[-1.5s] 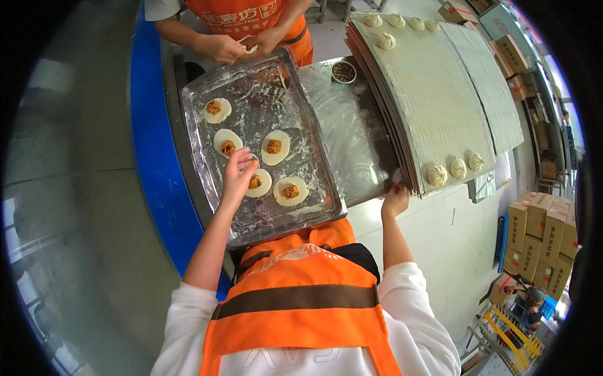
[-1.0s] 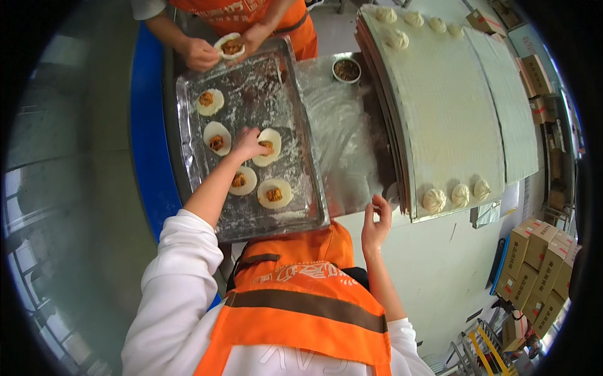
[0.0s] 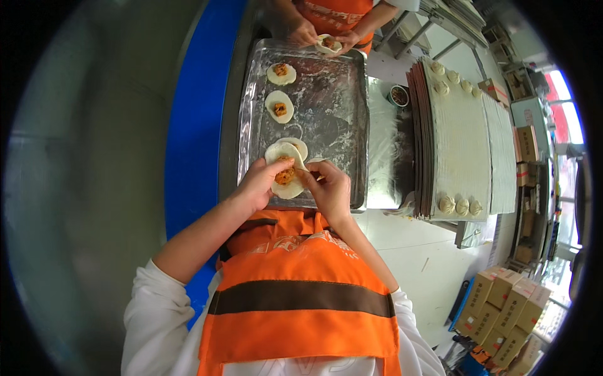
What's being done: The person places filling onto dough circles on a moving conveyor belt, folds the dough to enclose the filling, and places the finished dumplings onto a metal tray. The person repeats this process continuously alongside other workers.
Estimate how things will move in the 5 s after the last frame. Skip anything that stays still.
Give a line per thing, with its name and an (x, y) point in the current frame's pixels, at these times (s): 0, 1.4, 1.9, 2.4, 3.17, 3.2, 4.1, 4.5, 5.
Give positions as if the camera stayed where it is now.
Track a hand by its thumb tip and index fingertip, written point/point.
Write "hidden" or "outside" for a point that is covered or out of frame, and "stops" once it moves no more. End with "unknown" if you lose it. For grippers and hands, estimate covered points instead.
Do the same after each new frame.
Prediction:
filled dough wrapper / bun: (285, 171) (280, 190) (286, 179) (278, 186) (283, 178) (283, 178) (285, 171) (288, 165) (291, 158)
left hand: (291, 161)/(292, 157) (287, 183)/(294, 175) (289, 170)/(300, 161) (281, 190)/(294, 178) (285, 177)/(299, 168) (283, 175)/(298, 166) (284, 172)/(299, 164) (292, 168)/(304, 160) (270, 133)/(302, 137)
right hand: (304, 174)/(308, 170) (299, 189)/(301, 179) (306, 181)/(311, 174) (293, 194)/(298, 186) (302, 182)/(305, 176) (301, 182)/(305, 176) (298, 180)/(305, 175) (302, 174)/(309, 167) (305, 161)/(311, 156)

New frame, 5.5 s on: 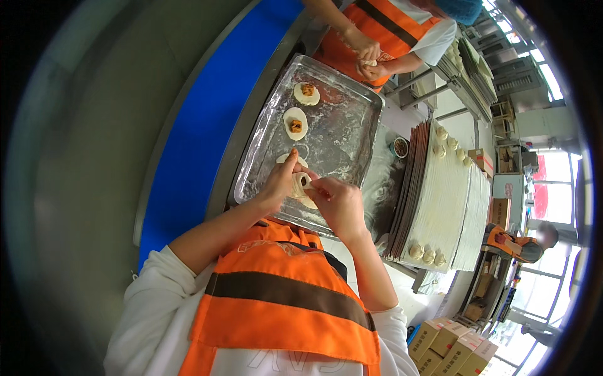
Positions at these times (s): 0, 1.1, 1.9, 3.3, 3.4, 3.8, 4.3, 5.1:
filled dough wrapper / bun: (301, 184) (295, 205) (310, 197) (322, 185) (321, 183) (322, 182) (319, 182) (342, 193)
left hand: (294, 152)/(313, 176) (320, 160)/(319, 203) (317, 157)/(333, 183) (317, 149)/(337, 170) (315, 146)/(336, 168) (313, 143)/(338, 167) (314, 147)/(332, 170) (332, 162)/(350, 179)
right hand: (313, 193)/(316, 187) (314, 204)/(311, 196) (320, 208)/(321, 191) (333, 196)/(331, 185) (334, 196)/(332, 187) (336, 194)/(333, 186) (336, 195)/(334, 187) (348, 204)/(355, 177)

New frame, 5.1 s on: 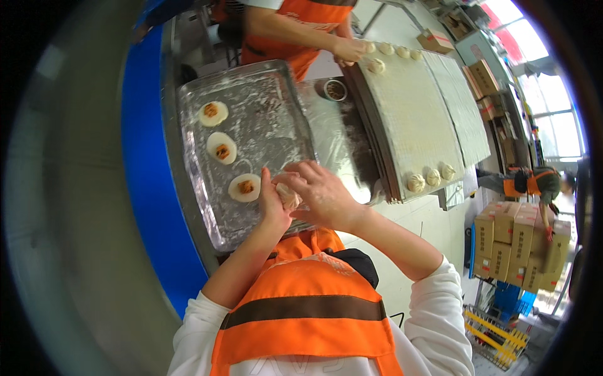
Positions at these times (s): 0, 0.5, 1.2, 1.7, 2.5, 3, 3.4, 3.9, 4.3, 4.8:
filled dough wrapper / bun: (288, 196) (342, 153) (347, 152) (347, 152) (347, 152) (346, 155) (349, 155) (462, 171) stops
left hand: (263, 170)/(292, 172) (274, 159)/(293, 162) (277, 168)/(283, 169) (315, 174)/(321, 173) (317, 174)/(324, 174) (311, 175)/(318, 175) (309, 174)/(315, 174) (333, 162)/(337, 165) (327, 163)/(332, 166) (252, 196)/(244, 193)
right hand: (296, 207)/(282, 181) (340, 162)/(341, 146) (349, 117)/(351, 115) (334, 93)/(335, 94) (351, 158)/(352, 157) (347, 166)/(350, 150) (349, 163)/(347, 153) (454, 169)/(459, 168) (450, 171)/(456, 169) (460, 162)/(465, 159)

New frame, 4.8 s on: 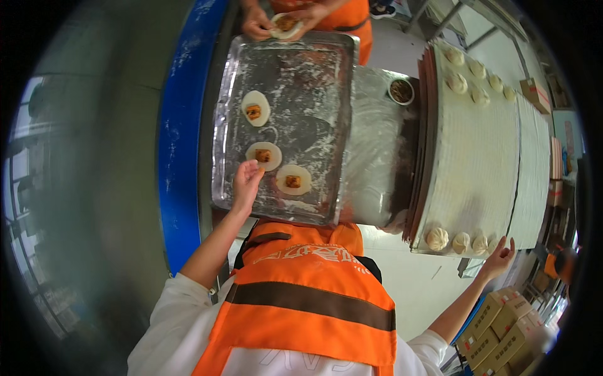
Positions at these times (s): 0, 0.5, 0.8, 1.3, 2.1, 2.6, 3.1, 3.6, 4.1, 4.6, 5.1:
dough wrapper with orange filling: (264, 156) (275, 158) (281, 158) (265, 162) (251, 162) stops
dough wrapper with orange filling: hidden hidden (166, 19) (166, 19) (166, 19) (166, 19) (166, 19) (166, 19) (175, 63) (173, 86) (249, 66)
left hand: (265, 169)/(260, 162) (272, 165)/(269, 141) (281, 167)/(279, 146) (267, 157)/(265, 149) (228, 144)/(232, 135) (178, 92)/(181, 90) (180, 39)/(185, 47) (172, 61)/(192, 63) (175, 77)/(193, 79) (164, 102)/(183, 98) (231, 69)/(248, 73)
right hand: (502, 238)/(509, 238) (350, 205)/(353, 198) (336, 212)/(337, 210) (286, 187)/(287, 185) (314, 176)/(317, 173) (323, 179)/(323, 176) (321, 162)/(319, 163) (214, 36)/(218, 38) (205, 55)/(210, 54) (192, 83)/(197, 79) (275, 63)/(277, 59)

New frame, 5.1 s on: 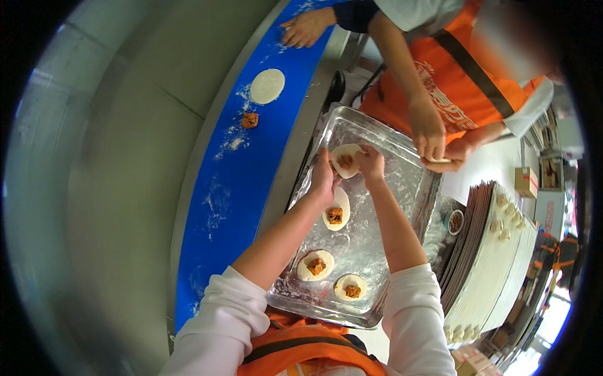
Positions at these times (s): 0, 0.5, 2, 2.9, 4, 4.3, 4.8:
round white dough wrapper: (267, 86) (249, 124) (219, 237) (378, 176) (383, 172) stops
lump of orange filling: (249, 120) (249, 120) (215, 240) (377, 173) (384, 169) stops
left hand: (318, 148)/(328, 154) (207, 167)/(227, 172) (197, 243)/(215, 245) (348, 168)/(350, 176) (400, 307)/(399, 303) (403, 294)/(396, 295) (416, 300)/(408, 295)
right hand: (356, 150)/(357, 144) (263, 121)/(260, 112) (218, 220)/(220, 217) (392, 173)/(397, 167) (397, 308)/(402, 306) (393, 292)/(391, 292) (402, 279)/(399, 271)

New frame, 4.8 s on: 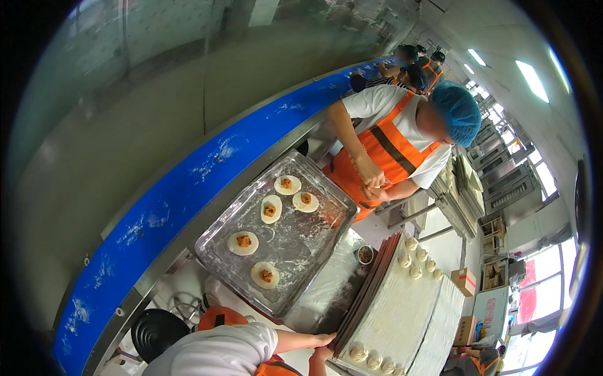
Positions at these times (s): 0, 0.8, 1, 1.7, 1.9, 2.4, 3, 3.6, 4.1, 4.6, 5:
left hand: (347, 339)/(339, 343) (251, 230)/(252, 230) (246, 237)/(245, 228) (256, 253)/(255, 243) (258, 236)/(259, 237) (250, 236)/(257, 233) (253, 234)/(259, 237) (245, 250)/(253, 251) (252, 238)/(262, 245) (245, 246)/(253, 252) (242, 246)/(255, 250)
right hand: (335, 342)/(332, 335) (321, 310)/(326, 308) (296, 280)/(297, 279) (277, 268)/(276, 267) (275, 259)/(275, 259) (257, 246)/(258, 249) (259, 248)/(266, 244) (256, 247)/(260, 240) (261, 247)/(266, 244) (249, 246)/(255, 239) (254, 242)/(259, 240)

